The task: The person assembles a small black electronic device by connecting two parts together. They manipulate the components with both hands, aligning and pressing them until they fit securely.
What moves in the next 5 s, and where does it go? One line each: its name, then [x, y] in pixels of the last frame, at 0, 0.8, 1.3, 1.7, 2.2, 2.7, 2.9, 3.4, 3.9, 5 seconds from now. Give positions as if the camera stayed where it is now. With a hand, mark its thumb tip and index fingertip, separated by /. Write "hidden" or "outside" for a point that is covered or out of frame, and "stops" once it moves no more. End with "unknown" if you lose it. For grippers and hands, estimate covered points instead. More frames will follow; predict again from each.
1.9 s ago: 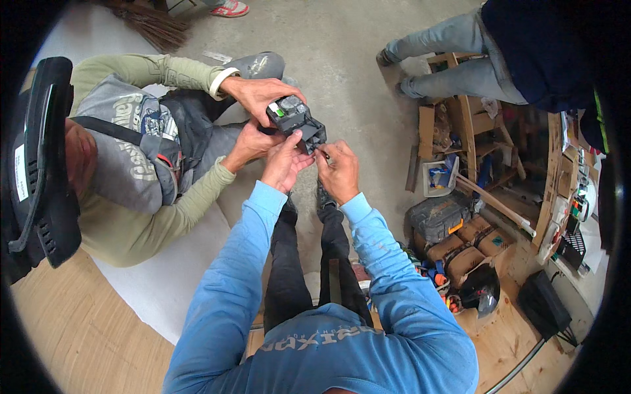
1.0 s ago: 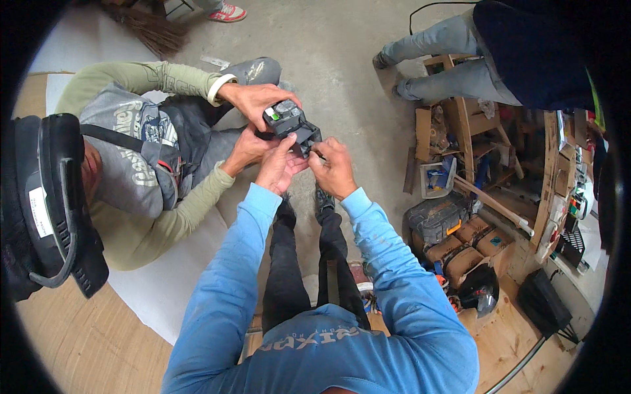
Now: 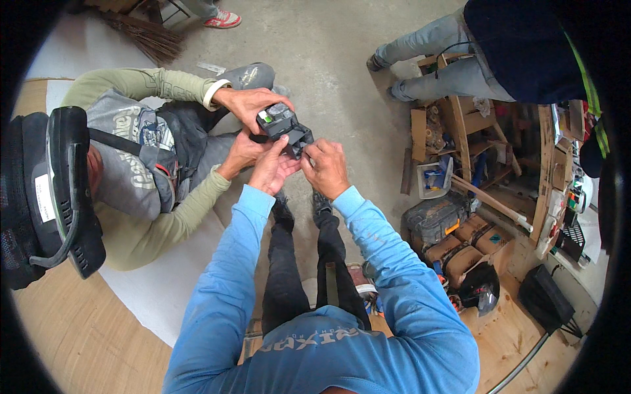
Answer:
left hand: [286, 138]/[290, 138] [287, 137]/[293, 138] [287, 141]/[292, 140] [286, 141]/[290, 138] [288, 135]/[292, 134] [284, 126]/[291, 127] [286, 126]/[294, 125] [288, 126]/[294, 128] [288, 128]/[297, 128] [273, 130]/[289, 130]
right hand: [304, 159]/[306, 155] [307, 158]/[309, 154] [304, 162]/[308, 157] [301, 161]/[306, 157] [304, 155]/[308, 151] [300, 148]/[303, 144] [307, 147]/[308, 143] [304, 145]/[310, 144] [306, 146]/[308, 145] [291, 164]/[317, 121]

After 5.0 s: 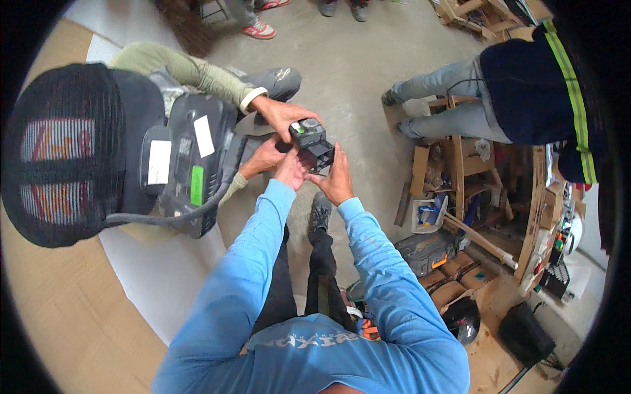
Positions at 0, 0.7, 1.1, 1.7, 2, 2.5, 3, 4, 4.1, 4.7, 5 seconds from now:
black plastic housing with attached module and short cable: [315, 148] [330, 158] [335, 159] [337, 149] [335, 151] [336, 146] [330, 143] [328, 139] stops
small black device with white label: [287, 146] hidden hidden [303, 144] [299, 144] [296, 135] stops
left hand: [294, 144]/[307, 147] [297, 139]/[308, 135] [292, 135]/[305, 131] [285, 140]/[299, 134] [280, 144]/[296, 133] [276, 137]/[293, 126] [277, 131]/[290, 123] [285, 151]/[292, 150] [286, 152]/[290, 151] [300, 138]/[291, 125] [282, 125]/[283, 126]
right hand: [306, 176]/[336, 143] [315, 164]/[336, 158] [326, 170]/[347, 166] [331, 165]/[348, 158] [329, 165]/[349, 157] [327, 160]/[351, 151] [321, 159]/[345, 149] [319, 165]/[340, 153] stops

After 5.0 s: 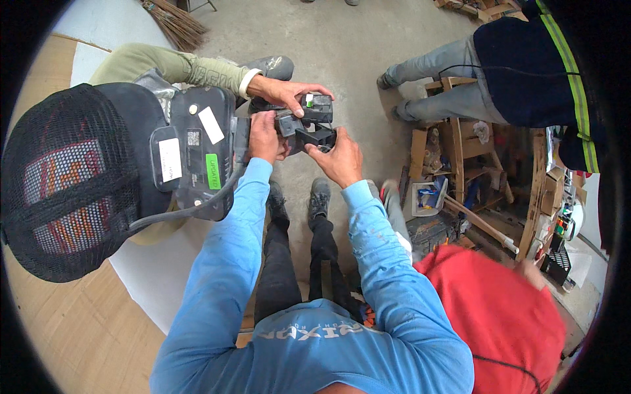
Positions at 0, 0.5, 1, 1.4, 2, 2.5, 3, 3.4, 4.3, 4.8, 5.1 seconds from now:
black plastic housing with attached module and short cable: [317, 124] [318, 125] [321, 125] [319, 129] [311, 127] [309, 134] [314, 136] [309, 135] [312, 147] [313, 153] [300, 153]
left hand: [273, 113]/[274, 114] [256, 136]/[255, 136] [292, 125]/[287, 118] [258, 121]/[259, 127] [303, 145]/[305, 142] [304, 144]/[305, 142] [326, 147]/[303, 138] [324, 148]/[303, 141] [315, 152]/[314, 152] [307, 148]/[310, 154] [284, 136]/[288, 139]
right hand: [311, 148]/[335, 139] [313, 146]/[335, 136] [314, 148]/[339, 140] [313, 147]/[337, 141] [307, 136]/[324, 146] [329, 156]/[332, 149] [324, 194]/[321, 183] [315, 196]/[309, 189] [323, 148]/[328, 148] [310, 134]/[318, 142] [294, 120]/[301, 125]

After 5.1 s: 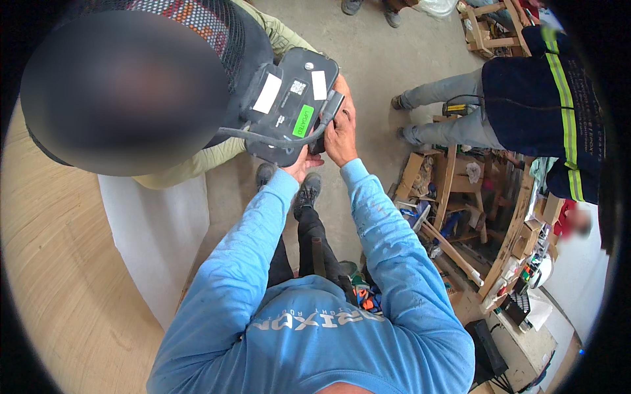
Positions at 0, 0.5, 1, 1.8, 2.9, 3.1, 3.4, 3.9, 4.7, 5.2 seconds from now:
black plastic housing with attached module and short cable: [318, 145] [325, 140] [327, 133] [317, 127] [320, 124] [319, 121] [325, 126] [335, 125] [339, 132] [345, 139]
small black device with white label: hidden hidden hidden hidden hidden hidden hidden [310, 116] [318, 123] [326, 134]
left hand: [310, 125]/[308, 129] [314, 146]/[310, 109] [324, 144]/[314, 121] [318, 139]/[312, 118] [321, 135]/[309, 112] [319, 134]/[306, 111] [321, 137]/[312, 115] [310, 140]/[309, 122] [310, 122]/[313, 109] [314, 146]/[325, 122]
right hand: [324, 114]/[328, 121] [331, 101]/[332, 96] [335, 109]/[335, 97] [319, 105]/[326, 93] [303, 98]/[308, 100] [304, 98]/[308, 92] [317, 108]/[320, 100] [329, 146]/[343, 120] [338, 154]/[349, 130] [345, 160]/[354, 137]

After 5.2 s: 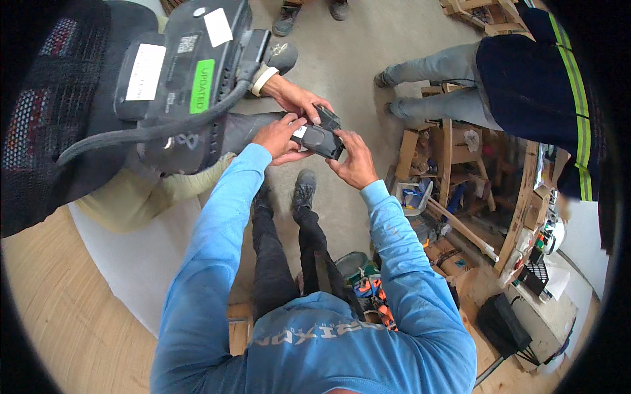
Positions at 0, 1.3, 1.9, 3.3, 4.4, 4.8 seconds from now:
black plastic housing with attached module and short cable: [326, 137] [333, 149] [334, 149] [326, 142] [318, 137] [303, 127]
small black device with white label: [305, 134] [308, 140] [307, 143] [303, 142] [300, 138] [286, 137]
left hand: [295, 150]/[302, 120] [297, 150]/[303, 129] [307, 154]/[309, 124] [305, 150]/[313, 123] [305, 154]/[300, 128] [291, 149]/[291, 127]
right hand: [331, 160]/[336, 132] [341, 175]/[346, 145] [340, 173]/[345, 143] [327, 165]/[333, 133] [319, 159]/[324, 123] [326, 150]/[325, 126]

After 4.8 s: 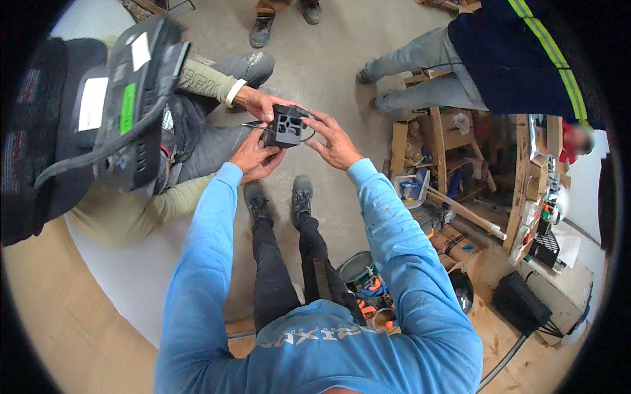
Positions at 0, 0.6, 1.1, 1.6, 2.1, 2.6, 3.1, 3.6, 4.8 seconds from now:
black plastic housing with attached module and short cable: [288, 126] [273, 118] [281, 130] [290, 122] [293, 123] [293, 112] [295, 108] [297, 110] [297, 127]
small black device with white label: [272, 138] [258, 136] [269, 134] [276, 134] [281, 133] [277, 129] [278, 136] stops
left hand: [278, 149]/[277, 128] [272, 145]/[259, 125] [272, 147]/[263, 127] [278, 147]/[272, 123] [278, 147]/[276, 124] [282, 141]/[276, 116] [281, 129]/[286, 119] [280, 129]/[286, 125] [281, 149]/[274, 122]
right hand: [312, 145]/[309, 121] [286, 138]/[283, 113] [296, 142]/[283, 112] [310, 139]/[295, 110] [304, 145]/[298, 114] [298, 127]/[300, 100] [292, 102]/[301, 95] [297, 99]/[304, 98] [315, 105]/[316, 84]

